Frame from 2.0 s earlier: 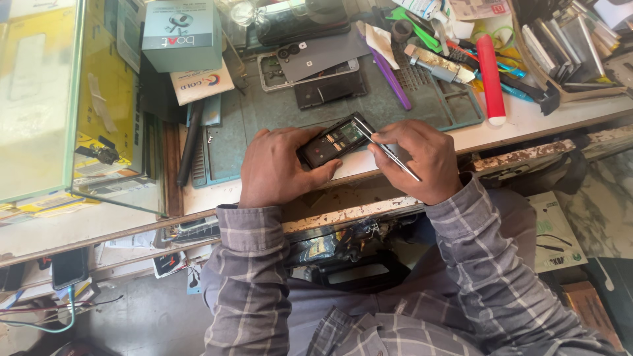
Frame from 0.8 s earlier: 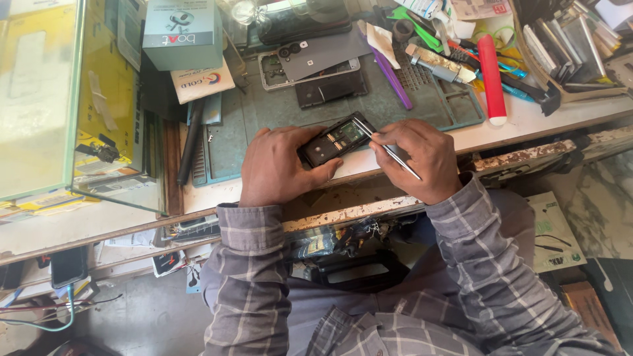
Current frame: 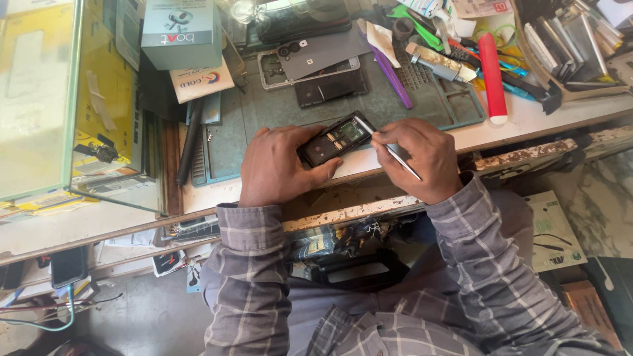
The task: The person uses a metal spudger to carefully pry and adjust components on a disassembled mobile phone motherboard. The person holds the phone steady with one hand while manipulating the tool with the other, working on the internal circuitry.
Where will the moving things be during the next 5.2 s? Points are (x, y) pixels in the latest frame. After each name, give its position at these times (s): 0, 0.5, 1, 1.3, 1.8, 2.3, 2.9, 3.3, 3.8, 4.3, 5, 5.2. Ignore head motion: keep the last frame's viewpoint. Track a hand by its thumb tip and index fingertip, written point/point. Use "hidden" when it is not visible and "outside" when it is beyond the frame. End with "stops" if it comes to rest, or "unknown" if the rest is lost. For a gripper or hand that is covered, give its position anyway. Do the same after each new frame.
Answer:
metal tweezers: (388, 148) (388, 149) (387, 150) (388, 149) (387, 149) (388, 149) (387, 150) (390, 149) (389, 149) (389, 148) (403, 149) (402, 148)

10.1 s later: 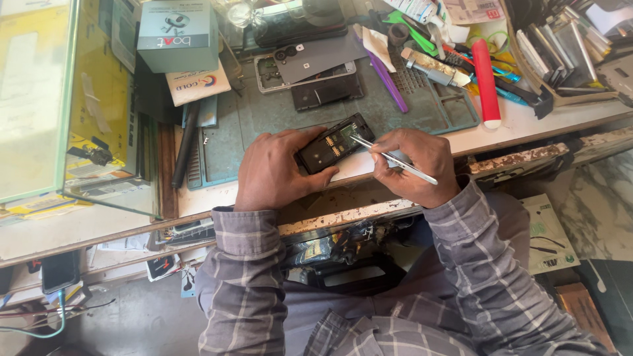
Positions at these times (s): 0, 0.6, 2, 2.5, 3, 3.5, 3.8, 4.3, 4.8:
opened black mobile phone: (334, 144) (333, 145) (315, 137) (310, 148) (312, 144) (324, 136) (324, 138) (318, 133) (318, 133)
metal tweezers: (394, 159) (394, 157) (356, 128) (360, 144) (399, 128) (414, 114) (429, 115) (419, 107) (416, 109)
left hand: (333, 173)/(322, 128) (333, 172)/(321, 129) (315, 157)/(294, 123) (305, 170)/(287, 132) (297, 162)/(293, 128) (306, 151)/(304, 115) (321, 149)/(307, 117) (303, 146)/(300, 115) (302, 148)/(299, 115)
right hand: (374, 153)/(383, 147) (373, 151)/(380, 145) (338, 151)/(341, 140) (295, 162)/(293, 149) (370, 131)/(367, 123) (390, 124)/(390, 126) (400, 114)/(396, 120) (394, 108)/(390, 118) (391, 113)/(388, 120)

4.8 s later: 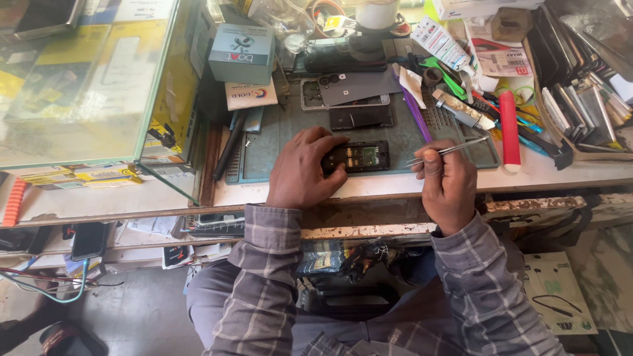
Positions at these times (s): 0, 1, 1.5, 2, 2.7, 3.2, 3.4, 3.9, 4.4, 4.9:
metal tweezers: (449, 150) (436, 152) (438, 165) (438, 168) (426, 172) (424, 172) (423, 173) (425, 167) (442, 175) (432, 159)
left hand: (339, 168)/(341, 139) (340, 167)/(343, 140) (341, 166)/(344, 138) (350, 169)/(342, 141) (351, 170)/(342, 142) (351, 170)/(342, 142) (351, 170)/(342, 141) (349, 167)/(340, 137) (359, 170)/(350, 139) (359, 173)/(349, 141)
right hand: (426, 150)/(421, 156) (414, 152)/(416, 154) (415, 153)/(420, 141) (424, 161)/(422, 141) (407, 167)/(405, 150) (402, 166)/(402, 152) (402, 166)/(403, 152) (406, 155)/(412, 140) (421, 165)/(415, 147) (398, 166)/(413, 131)

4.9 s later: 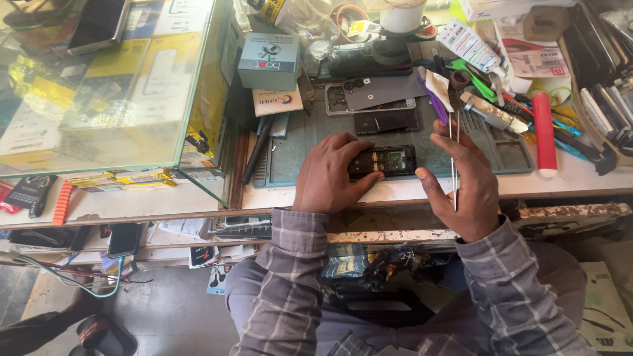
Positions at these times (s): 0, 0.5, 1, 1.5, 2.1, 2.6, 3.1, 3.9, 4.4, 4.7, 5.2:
metal tweezers: (455, 162) (460, 159) (464, 164) (466, 162) (489, 157) (481, 161) (494, 149) (560, 21) (461, 122) (460, 123) (486, 140)
left hand: (378, 176)/(368, 144) (377, 174)/(367, 142) (373, 174)/(365, 141) (382, 182)/(366, 133) (390, 198)/(317, 113) (385, 201)/(318, 115) (388, 202)/(325, 117) (408, 156)/(366, 65) (398, 172)/(368, 92) (397, 170)/(368, 92) (395, 182)/(368, 94)
right hand: (418, 170)/(434, 134) (426, 165)/(447, 130) (445, 154)/(446, 139) (436, 163)/(452, 132) (440, 165)/(494, 122) (440, 162)/(486, 119) (449, 154)/(498, 112) (454, 98)/(521, 37) (418, 141)/(445, 94) (422, 142)/(444, 96) (444, 141)/(466, 119)

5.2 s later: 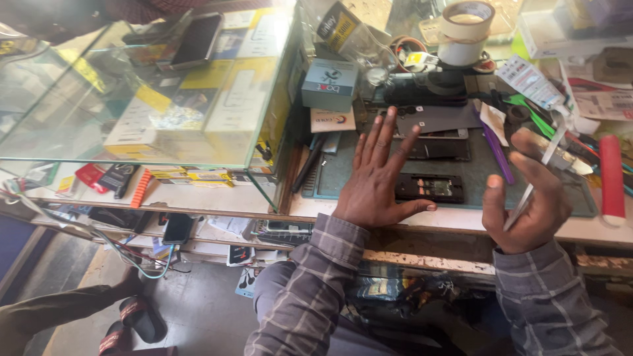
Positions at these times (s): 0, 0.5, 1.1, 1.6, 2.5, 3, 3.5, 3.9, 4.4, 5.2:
metal tweezers: (535, 180) (518, 192) (499, 204) (493, 199) (475, 213) (469, 212) stops
left hand: (436, 211)/(417, 125) (438, 212)/(412, 126) (426, 202)/(406, 166) (424, 207)/(410, 172) (426, 207)/(406, 179) (425, 206)/(396, 188) (430, 206)/(396, 192) stops
right hand: (490, 177)/(514, 157) (570, 168)/(558, 142) (502, 203)/(479, 182) (473, 188)/(473, 174) (456, 201)/(465, 190) (451, 202)/(459, 192) (451, 197)/(459, 192) stops

